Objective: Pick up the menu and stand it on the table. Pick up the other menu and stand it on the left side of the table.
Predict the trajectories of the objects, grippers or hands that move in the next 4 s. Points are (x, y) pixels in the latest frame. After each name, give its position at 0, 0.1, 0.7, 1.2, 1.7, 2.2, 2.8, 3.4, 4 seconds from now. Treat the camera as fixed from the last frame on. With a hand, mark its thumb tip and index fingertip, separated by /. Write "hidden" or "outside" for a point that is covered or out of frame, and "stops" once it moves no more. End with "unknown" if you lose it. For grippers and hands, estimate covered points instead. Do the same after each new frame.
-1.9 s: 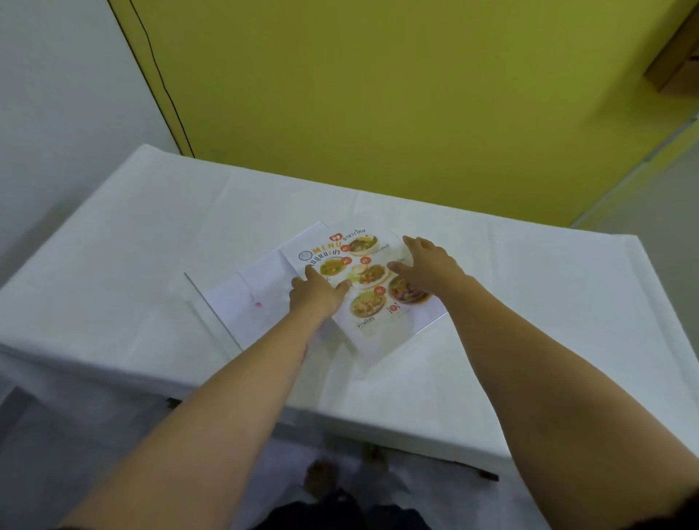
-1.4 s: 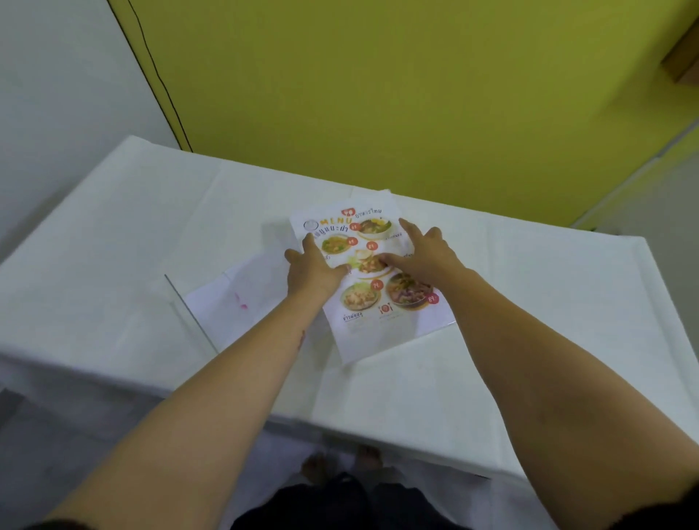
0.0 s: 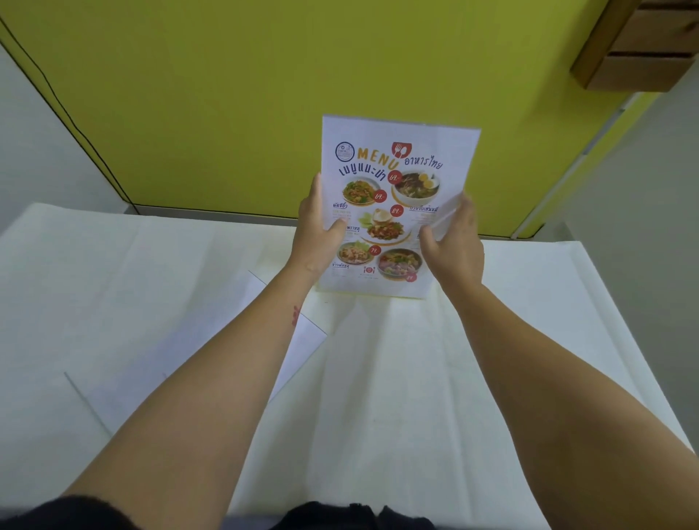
Chinese food menu in acrylic stand: (202, 352) (202, 352) (202, 352) (202, 352) (202, 352) (202, 352) (189, 366) (146, 307) (90, 234)
left hand: (343, 220)/(317, 174) (342, 229)/(315, 180) (348, 241)/(311, 191) (311, 284)/(282, 245) (237, 323)/(212, 288) (215, 348)/(204, 311) (199, 357)/(184, 307) (174, 354)/(182, 309) (55, 238)/(51, 230)
right hand: (428, 226)/(464, 194) (423, 230)/(465, 197) (419, 242)/(470, 203) (370, 290)/(392, 264) (284, 333)/(302, 283) (266, 337)/(299, 298) (248, 282)/(285, 283) (236, 247)/(238, 262) (116, 251)/(178, 180)

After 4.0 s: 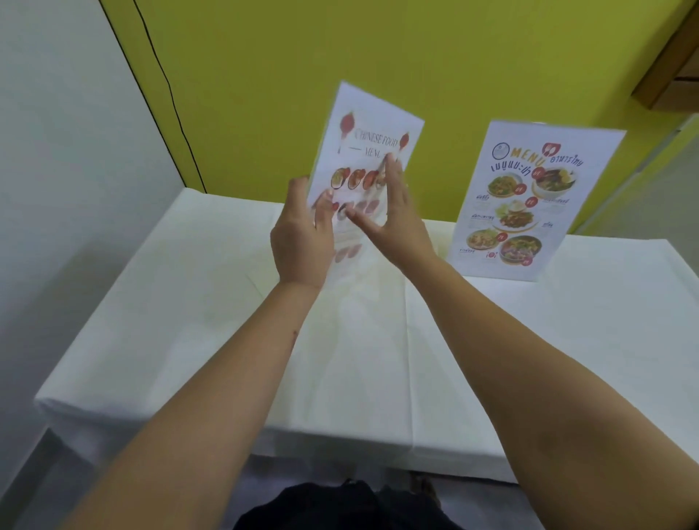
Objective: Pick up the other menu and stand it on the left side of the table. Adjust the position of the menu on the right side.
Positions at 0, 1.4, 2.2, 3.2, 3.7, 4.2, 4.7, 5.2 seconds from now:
Chinese food menu in acrylic stand: (356, 186) (334, 228) (245, 159) (219, 151) (221, 150) (223, 152) (222, 164) (222, 164)
left hand: (325, 189)/(308, 186) (286, 228)/(259, 202) (179, 156)/(175, 139) (158, 153)/(153, 137) (166, 149)/(157, 135) (170, 152)/(160, 133) (168, 164)/(147, 148) (258, 217)/(244, 192)
right hand: (347, 207)/(391, 155) (379, 237)/(405, 211) (286, 175)/(308, 147) (247, 180)/(264, 142) (246, 178)/(263, 139) (243, 182)/(269, 145) (244, 185)/(275, 158) (319, 226)/(346, 197)

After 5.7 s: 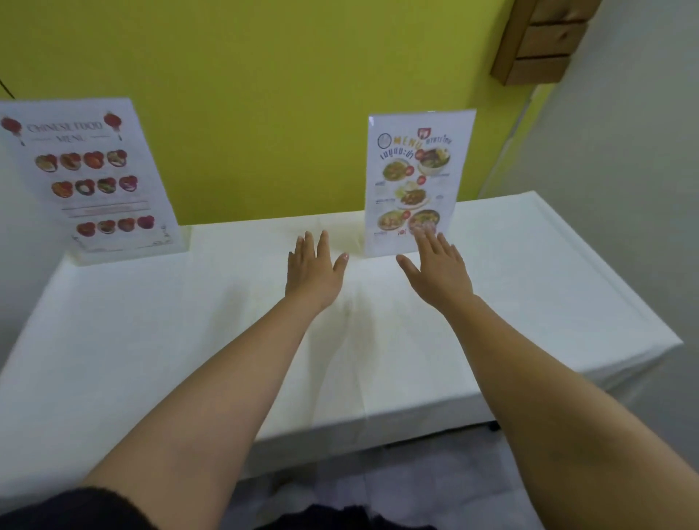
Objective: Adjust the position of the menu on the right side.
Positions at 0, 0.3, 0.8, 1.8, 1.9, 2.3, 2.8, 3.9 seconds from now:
Thai food menu in acrylic stand: (413, 188) (413, 188) (413, 188) (461, 181) (476, 181) (523, 168) stops
left hand: (341, 252)/(319, 231) (370, 224)/(344, 202) (385, 205)/(353, 180) (444, 196)/(413, 166) (460, 195)/(430, 167) (515, 183)/(482, 158) (520, 179)/(489, 155) (524, 182)/(488, 158)
right hand: (401, 254)/(419, 226) (432, 231)/(454, 209) (440, 205)/(468, 182) (508, 193)/(519, 169) (523, 194)/(535, 169) (575, 182)/(578, 153) (574, 174)/(576, 145) (562, 180)/(576, 153)

